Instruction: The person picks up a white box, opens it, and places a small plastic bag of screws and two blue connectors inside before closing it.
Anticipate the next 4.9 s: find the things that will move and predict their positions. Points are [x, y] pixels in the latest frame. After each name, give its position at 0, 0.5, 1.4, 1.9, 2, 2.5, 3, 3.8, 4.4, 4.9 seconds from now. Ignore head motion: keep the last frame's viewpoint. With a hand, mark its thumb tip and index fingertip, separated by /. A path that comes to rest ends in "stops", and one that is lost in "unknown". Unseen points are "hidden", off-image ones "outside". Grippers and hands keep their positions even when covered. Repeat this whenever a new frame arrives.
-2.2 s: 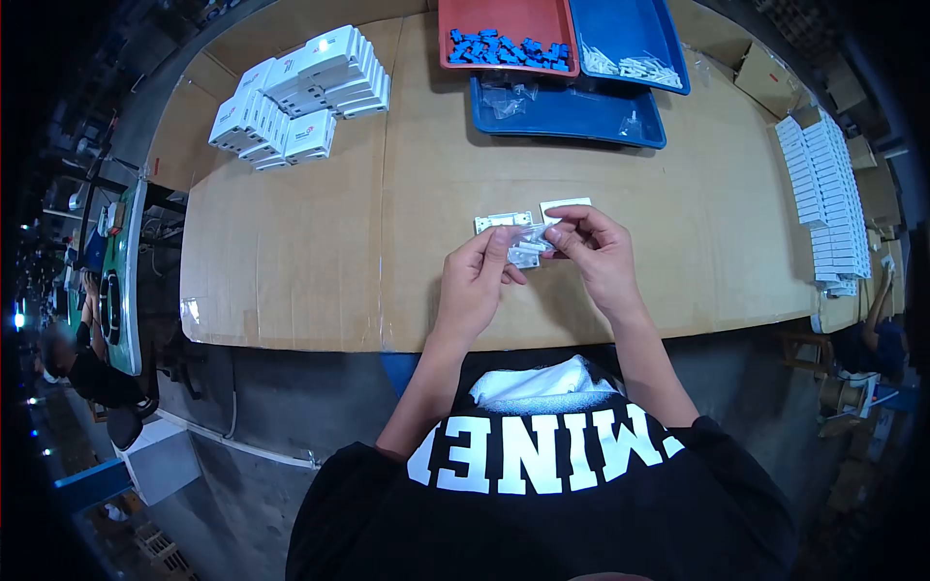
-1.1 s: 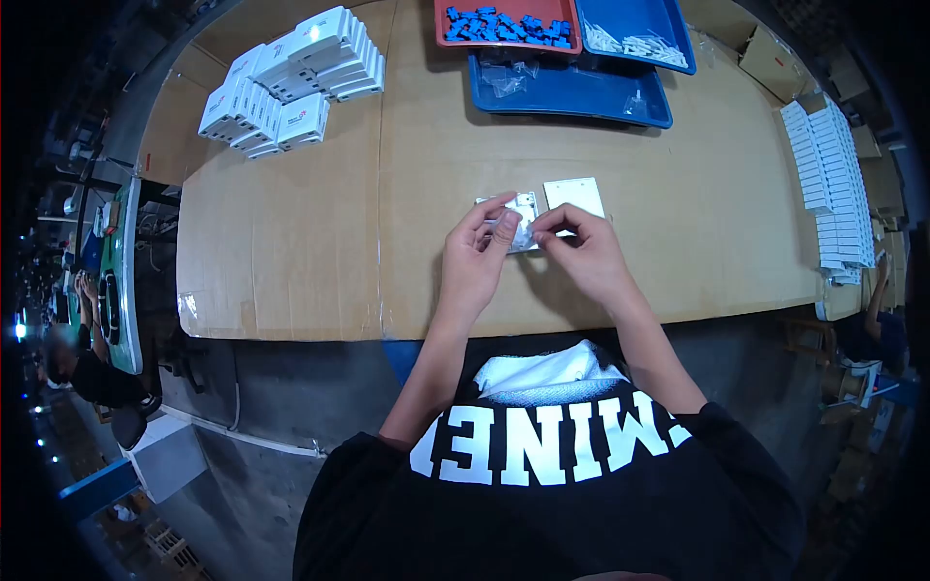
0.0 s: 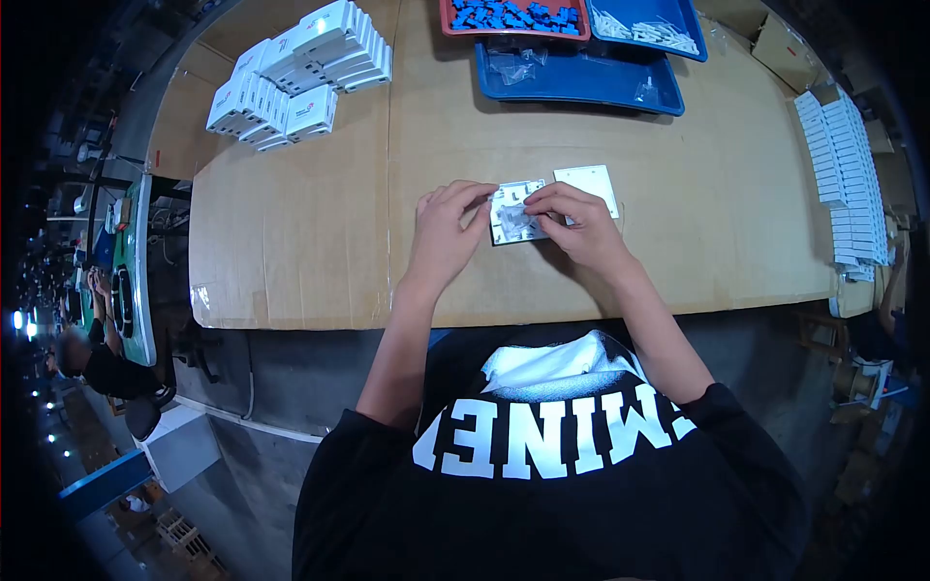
blue connector: hidden hidden hidden hidden hidden hidden hidden [546, 148] [512, 192] [507, 190]
left hand: [494, 213]/[495, 198] [504, 227]/[501, 209] [503, 222]/[504, 212] [515, 253]/[510, 232] [518, 255]/[512, 231] [521, 249]/[501, 186] [521, 246]/[500, 188] [521, 255]/[499, 193] [521, 246]/[501, 183] unknown
right hand: [541, 221]/[530, 214] [539, 223]/[529, 213] [549, 219]/[542, 212] [555, 218]/[552, 221] [559, 225]/[557, 225] [498, 32]/[491, 22] outside [551, 148]/[546, 128] [522, 207]/[518, 181] [519, 209]/[515, 191]

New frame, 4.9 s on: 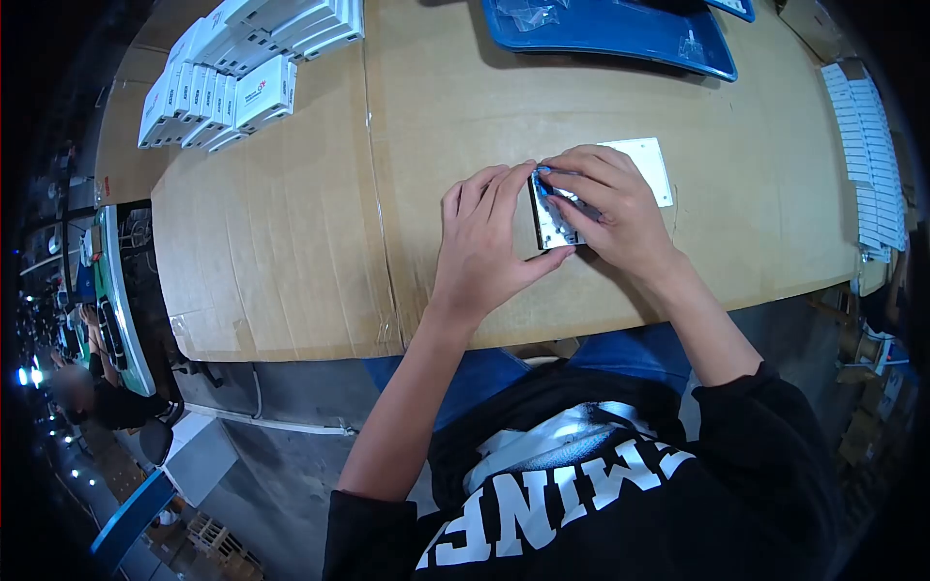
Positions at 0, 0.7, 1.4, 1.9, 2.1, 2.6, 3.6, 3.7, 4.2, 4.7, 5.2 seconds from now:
small plastic bag of screws: [561, 214] [561, 214] [558, 266] [543, 303] [555, 312] [565, 326] [576, 335] [573, 336] [576, 323] [564, 330] [563, 331]
white plastic box base: [561, 209] [561, 209] [564, 270] [543, 309] [551, 320] [570, 329] [579, 339] [578, 339] [579, 332] [571, 336] [569, 336]
white square box lid: [639, 171] [639, 171] [627, 211] [613, 230] [654, 221] [708, 260] [583, 305] [583, 309] [586, 295] [568, 308] [564, 311]
blue connector: [543, 177] [545, 178] [588, 260] [583, 324] [592, 337] [609, 341] [612, 357] [611, 357] [609, 347] [603, 355] [602, 355]
right hand: [561, 203]/[555, 179] [568, 224]/[566, 166] [650, 210]/[640, 197] [609, 271]/[622, 216] [652, 271]/[657, 202] [785, 294]/[714, 213] [591, 357]/[567, 303] [587, 360]/[562, 310] [584, 328]/[558, 306] [573, 341]/[556, 312] [573, 345]/[553, 314]

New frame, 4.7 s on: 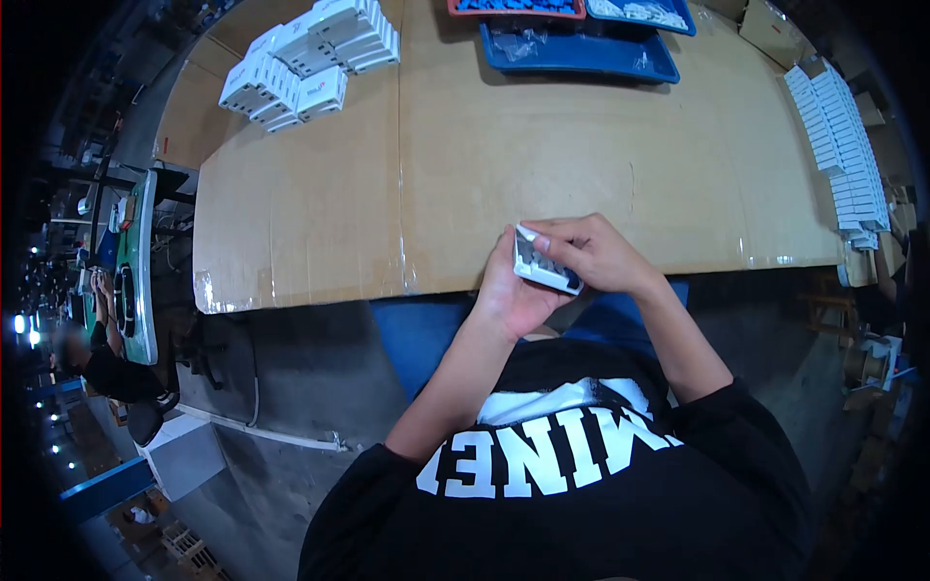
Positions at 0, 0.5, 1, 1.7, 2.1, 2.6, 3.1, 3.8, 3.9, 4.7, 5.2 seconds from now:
small plastic bag of screws: [538, 259] [537, 262] [540, 253] [545, 238] [546, 235] [547, 241] [559, 236] hidden hidden hidden hidden
white plastic box base: [543, 264] [542, 267] [540, 267] [546, 246] [549, 243] [552, 246] [562, 240] [557, 249] [551, 252] [554, 255] [564, 269]
white square box lid: [539, 238] [535, 238] [539, 241] [561, 204] [563, 197] [559, 222] [566, 213] [569, 230] [569, 236] [566, 258] [563, 292]
blue connector: [573, 280] [572, 282] [573, 276] [574, 266] [577, 261] [584, 268] [587, 257] hidden hidden hidden hidden
left hand: [516, 223]/[558, 225] [512, 224]/[558, 225] [509, 225]/[556, 225] [501, 208]/[559, 210] [498, 206]/[561, 207] [508, 202]/[566, 202] [530, 196]/[576, 202] [527, 201]/[573, 206] [528, 205]/[572, 206] [557, 215]/[574, 196] [562, 291]/[563, 259]
right hand: [538, 243]/[527, 232] [538, 247]/[524, 232] [536, 254]/[520, 232] [578, 226]/[555, 187] [581, 202]/[547, 177] [556, 238]/[536, 204] [566, 217]/[547, 204] [563, 240]/[547, 212] [564, 255]/[549, 216] [573, 291]/[556, 231] [596, 296]/[580, 256]

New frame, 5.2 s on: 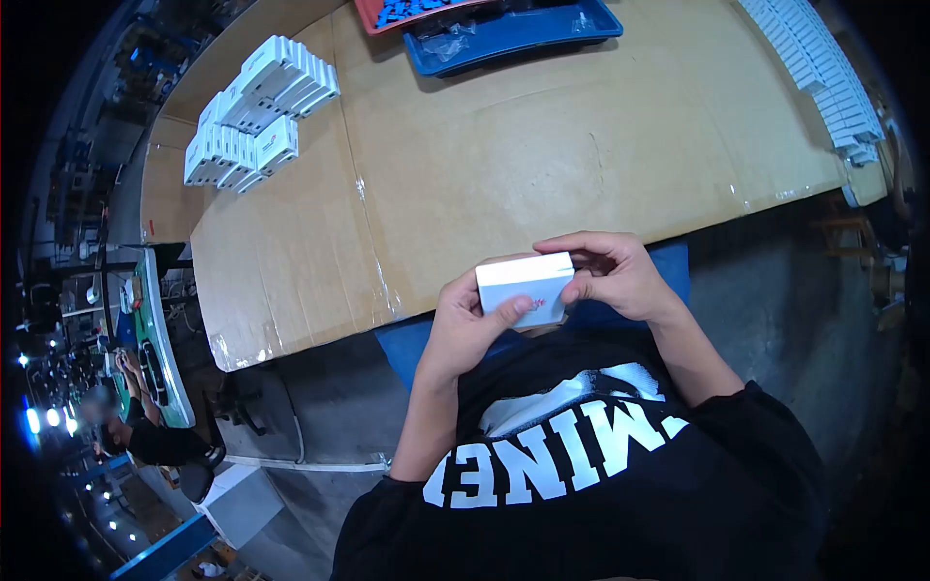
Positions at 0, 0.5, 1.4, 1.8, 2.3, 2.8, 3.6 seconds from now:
white plastic box base: [525, 272] [514, 281] [514, 254] [521, 281] [523, 278] [521, 271] [527, 271]
white square box lid: [525, 298] [517, 288] [517, 281] [527, 300] [529, 297] [527, 287] [530, 283]
left hand: [525, 296]/[524, 259] [515, 281]/[512, 262] [503, 282]/[490, 243] [520, 313]/[502, 267] [520, 311]/[502, 266] [523, 305]/[505, 260] [523, 300]/[510, 260]
right hand: [563, 293]/[541, 253] [546, 274]/[532, 244] [537, 278]/[531, 242] [549, 307]/[541, 263] [548, 306]/[542, 262] [547, 292]/[541, 258] [551, 292]/[546, 256]

